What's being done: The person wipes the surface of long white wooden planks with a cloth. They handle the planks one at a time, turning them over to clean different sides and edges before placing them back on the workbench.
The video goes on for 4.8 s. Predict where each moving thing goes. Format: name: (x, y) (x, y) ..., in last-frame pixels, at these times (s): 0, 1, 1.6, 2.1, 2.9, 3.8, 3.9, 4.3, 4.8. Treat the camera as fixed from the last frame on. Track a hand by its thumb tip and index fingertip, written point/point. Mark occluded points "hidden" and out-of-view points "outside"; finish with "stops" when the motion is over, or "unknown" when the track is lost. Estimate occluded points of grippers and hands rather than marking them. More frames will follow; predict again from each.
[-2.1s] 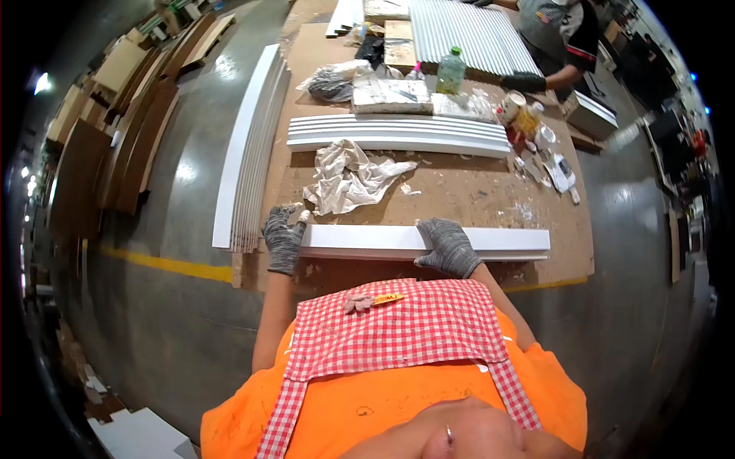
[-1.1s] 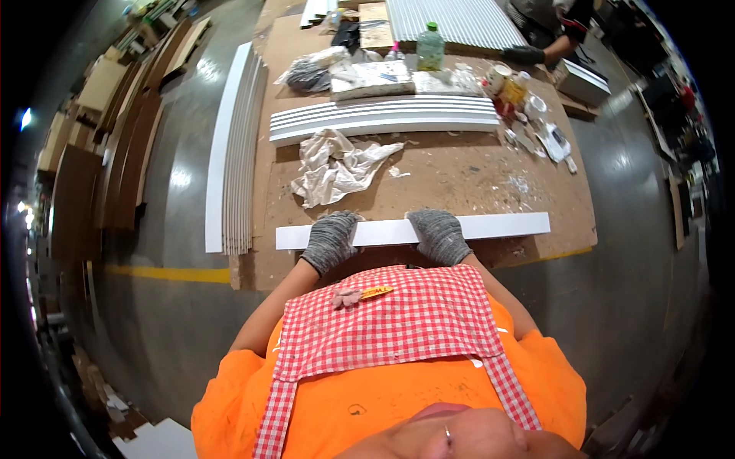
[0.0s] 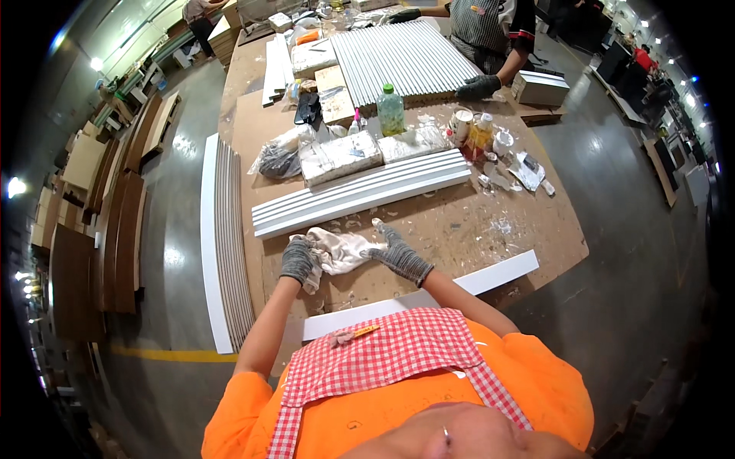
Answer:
white cloth rag: (339, 250) (398, 255) (392, 256) (387, 274) (400, 273) (284, 301) (307, 298) (489, 227) (507, 214)
long white plank: (363, 203) (372, 201) (366, 207) (378, 253) (385, 267) (381, 263) (383, 264) (376, 267) (381, 249)
left hand: (317, 246)/(314, 245) (308, 226)/(305, 207) (306, 232)/(306, 222) (337, 275)/(323, 267) (264, 301)/(267, 291) (275, 299)/(278, 291) (267, 302)/(275, 289) (266, 302)/(275, 290) (260, 287)/(269, 276)
right hand: (363, 256)/(376, 221) (406, 247)/(400, 234) (395, 244)/(389, 231) (392, 278)/(382, 265) (405, 272)/(401, 263) (297, 311)/(290, 298) (316, 303)/(309, 296) (481, 219)/(484, 217) (501, 198)/(504, 196)

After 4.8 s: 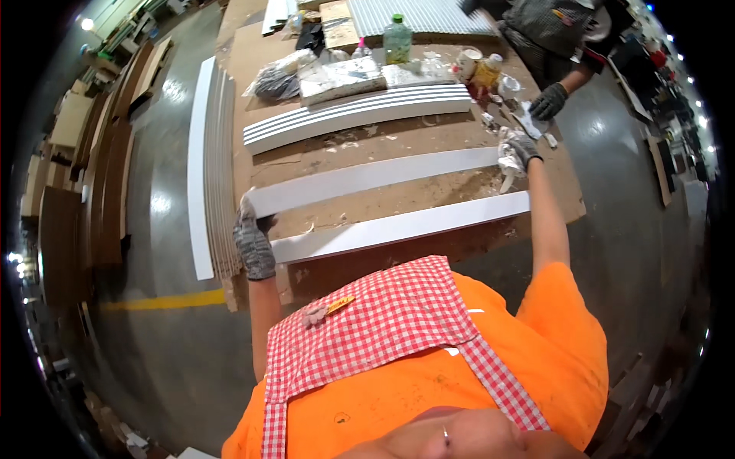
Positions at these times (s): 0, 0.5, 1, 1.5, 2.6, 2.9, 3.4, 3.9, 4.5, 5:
white cloth rag: (508, 158) (505, 158) (407, 142) (288, 206) (245, 195) (289, 194) (483, 142) (479, 142) (471, 144) (387, 170)
long white plank: (377, 174) (366, 165) (349, 177) (371, 175) (361, 172) (370, 173) (372, 172) (373, 176) stops
left hand: (246, 202)/(257, 192) (224, 189)/(238, 191) (209, 200)/(234, 170) (231, 194)/(246, 170) (215, 193)/(235, 167) (213, 190)/(241, 166) (219, 188)/(231, 178) (218, 198)/(229, 188) (220, 203)/(232, 195) (224, 199)/(238, 187)
right hand: (503, 142)/(506, 141) (505, 136)/(502, 131) (407, 127)/(397, 126) (291, 211)/(287, 198) (251, 200)/(254, 191) (294, 202)/(290, 199) (485, 142)/(490, 140) (486, 142)/(489, 139) (475, 146)/(475, 147) (387, 181)/(384, 175)

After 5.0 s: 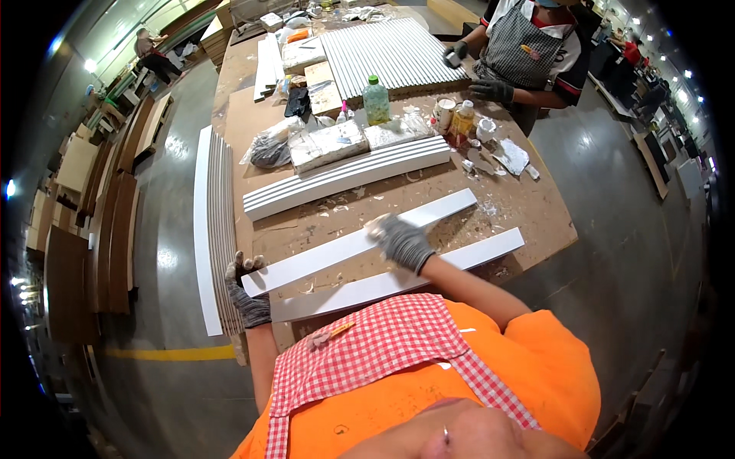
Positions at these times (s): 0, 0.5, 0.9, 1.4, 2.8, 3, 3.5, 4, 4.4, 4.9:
white cloth rag: (377, 229) (458, 193) (359, 216) stops
long white plank: (359, 241) (359, 245) (359, 255) (367, 249) (402, 277) (399, 278) (405, 284) (402, 288) (397, 287) (406, 279)
left hand: (229, 266)/(241, 254) (243, 273)/(251, 272) (248, 295)/(264, 294) (242, 290)/(267, 293) (296, 323)/(285, 285) (286, 325)/(267, 285) (290, 328)/(273, 291) (266, 297)/(272, 317) (265, 261)/(254, 270) (335, 218)/(345, 185)
right hand: (377, 240)/(374, 234) (443, 179)/(450, 178) (393, 250)/(383, 215) (432, 229)/(420, 208) (439, 284)/(433, 254) (437, 283)/(431, 251) (430, 288)/(425, 241) (513, 232)/(515, 236) (519, 228)/(520, 224) (467, 223)/(473, 207)

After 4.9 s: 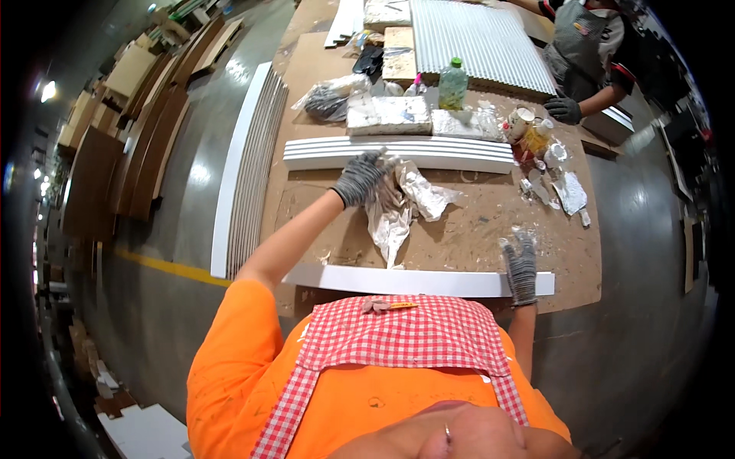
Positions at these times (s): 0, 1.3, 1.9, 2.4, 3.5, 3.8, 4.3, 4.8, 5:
white cloth rag: (400, 204) (470, 262) (467, 264) (466, 267) (473, 263) (437, 227) (434, 240) (447, 227) (448, 217)
long white plank: (402, 160) (402, 160) (412, 159) (412, 158) (397, 180) (404, 227) (414, 232) (387, 235) (375, 240)
left hand: (374, 191)/(395, 161) (352, 165)/(365, 143) (356, 162)/(362, 149) (355, 162)/(360, 156) (363, 186)/(361, 179) (383, 232)/(372, 222) (300, 263)/(292, 249) (270, 247)/(279, 240) (279, 247)/(288, 235)
right hand: (504, 245)/(516, 231) (459, 269)/(460, 263) (455, 271)/(456, 262) (458, 266)/(459, 260) (468, 259)/(480, 245) (437, 228)/(439, 212) (436, 240)/(430, 223) (445, 228)/(442, 215) (450, 184)/(451, 168)

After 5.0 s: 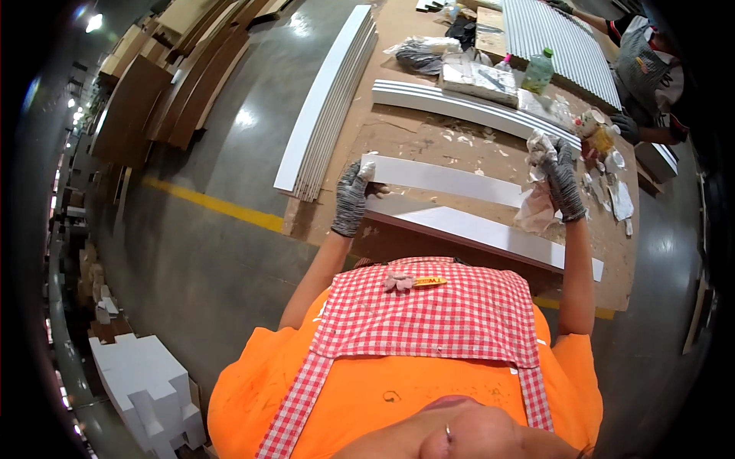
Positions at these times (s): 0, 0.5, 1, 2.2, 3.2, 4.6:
white cloth rag: (537, 178) (398, 167) (582, 236) (509, 148) (560, 242) (459, 150)
long white plank: (465, 184) (478, 187) (474, 192) (472, 166) (481, 174) (468, 185)
left hand: (367, 168)/(376, 160) (362, 167)/(376, 166) (357, 167)/(365, 160) (330, 126)/(359, 114) (359, 128)/(369, 118) (343, 160)/(357, 151)
right hand: (539, 152)/(541, 140) (407, 176)/(406, 163) (586, 211)/(593, 215) (505, 148)/(504, 130) (565, 228)/(570, 221) (486, 85)/(491, 83)

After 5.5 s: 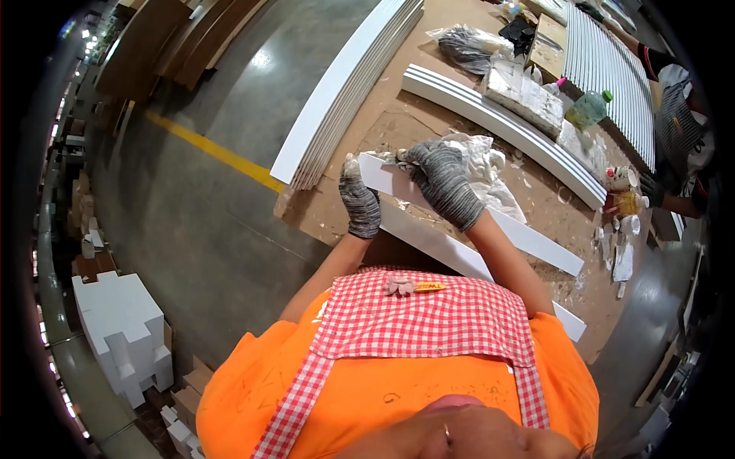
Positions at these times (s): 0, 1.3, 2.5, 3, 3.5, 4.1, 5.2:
long white plank: (480, 219) (473, 215) (484, 217) (478, 212) (478, 211) (499, 207) (516, 241)
small metal blade: (395, 165) (373, 157) (585, 249) (587, 207) (582, 151) stops
left hand: (352, 168)/(362, 156) (344, 165)/(356, 157) (353, 155)/(358, 155) (350, 157)/(361, 153) (351, 161)/(351, 140) (327, 109)/(366, 126) (337, 133)/(348, 139)
right hand: (410, 170)/(407, 159) (380, 168)/(380, 160) (586, 253)/(586, 256) (583, 149)/(588, 145) (557, 206)/(563, 186) (535, 238)/(542, 226) (538, 293)/(556, 262)

